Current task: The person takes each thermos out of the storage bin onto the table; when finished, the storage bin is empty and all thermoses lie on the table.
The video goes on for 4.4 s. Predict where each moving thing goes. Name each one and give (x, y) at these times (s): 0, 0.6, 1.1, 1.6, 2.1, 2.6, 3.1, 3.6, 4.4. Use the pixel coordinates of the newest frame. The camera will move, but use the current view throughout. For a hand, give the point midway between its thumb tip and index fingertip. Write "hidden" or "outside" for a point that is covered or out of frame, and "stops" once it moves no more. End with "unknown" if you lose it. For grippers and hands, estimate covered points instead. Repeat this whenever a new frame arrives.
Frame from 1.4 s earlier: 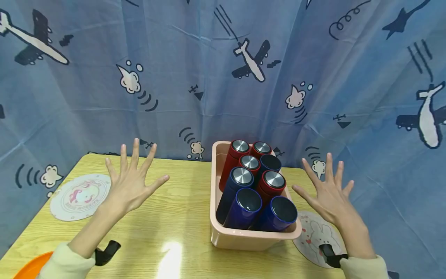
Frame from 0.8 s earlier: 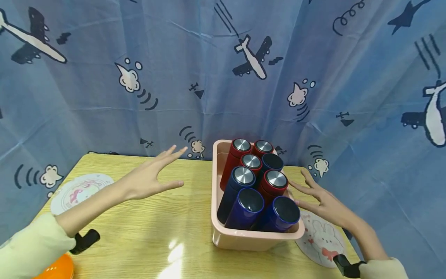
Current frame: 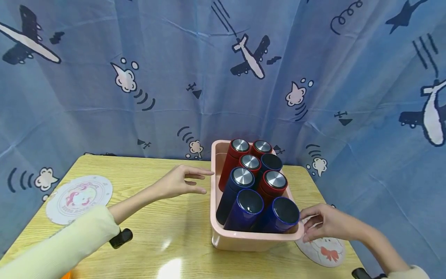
matte red thermos with silver top: (231, 163) (231, 163) (231, 163) (231, 163) (231, 163) (234, 163) (233, 163) (230, 159) (231, 147)
left hand: (217, 182) (229, 169) (233, 155) (235, 149) (243, 146) (248, 148) (249, 148) (245, 142) (243, 124)

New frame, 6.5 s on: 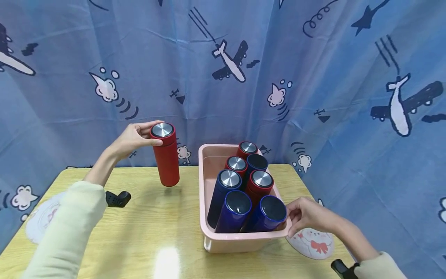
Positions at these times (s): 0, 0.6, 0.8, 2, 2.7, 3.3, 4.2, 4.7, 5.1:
matte red thermos with silver top: (166, 155) (166, 164) (169, 166) (181, 164) (182, 163) (187, 160) stops
left hand: (172, 132) (173, 143) (177, 144) (188, 144) (185, 144) (173, 136) (191, 141) (212, 147) (227, 150)

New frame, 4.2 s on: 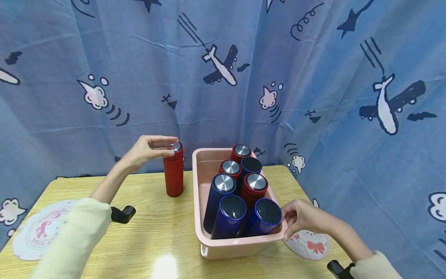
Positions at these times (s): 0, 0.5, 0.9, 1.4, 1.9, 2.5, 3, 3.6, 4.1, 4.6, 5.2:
glossy red thermos with silver top: (240, 155) (240, 155) (240, 155) (240, 155) (240, 155) (240, 155) (241, 155) (237, 155) (227, 156) (215, 167) (210, 174)
left hand: (183, 146) (205, 151) (220, 153) (230, 152) (238, 151) (244, 152) (243, 153) (243, 152) (236, 151) (226, 151) (220, 157)

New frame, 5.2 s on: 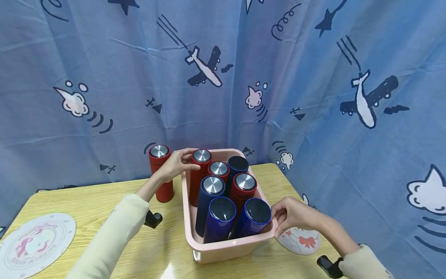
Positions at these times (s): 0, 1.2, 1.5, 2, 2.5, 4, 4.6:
glossy red thermos with silver top: (198, 177) (194, 165) (194, 153) (185, 142) (165, 149) (141, 200) (132, 193)
left hand: (208, 158) (200, 142) (197, 126) (184, 110) (163, 117) (145, 178) (134, 171)

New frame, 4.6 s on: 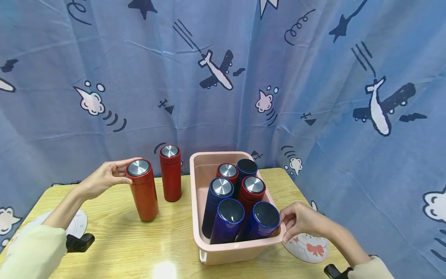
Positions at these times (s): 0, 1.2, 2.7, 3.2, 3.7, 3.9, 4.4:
glossy red thermos with silver top: (144, 191) (145, 178) stops
left hand: (146, 169) (147, 159) (141, 156) (131, 155) (130, 161) (137, 164) (164, 171)

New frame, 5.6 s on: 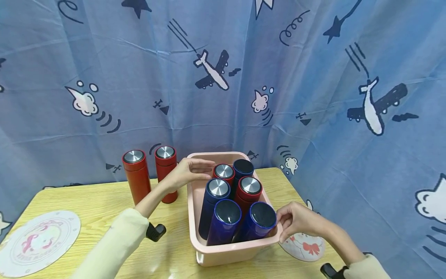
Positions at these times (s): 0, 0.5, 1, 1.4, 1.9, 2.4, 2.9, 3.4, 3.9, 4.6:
glossy red thermos with silver top: (224, 174) (224, 174) (220, 172) (210, 178) (211, 178) (210, 179) (206, 177) (203, 173) (201, 157) (189, 152)
left hand: (220, 170) (226, 170) (226, 168) (219, 165) (221, 167) (221, 169) (215, 158) (214, 151) (207, 132) (190, 117)

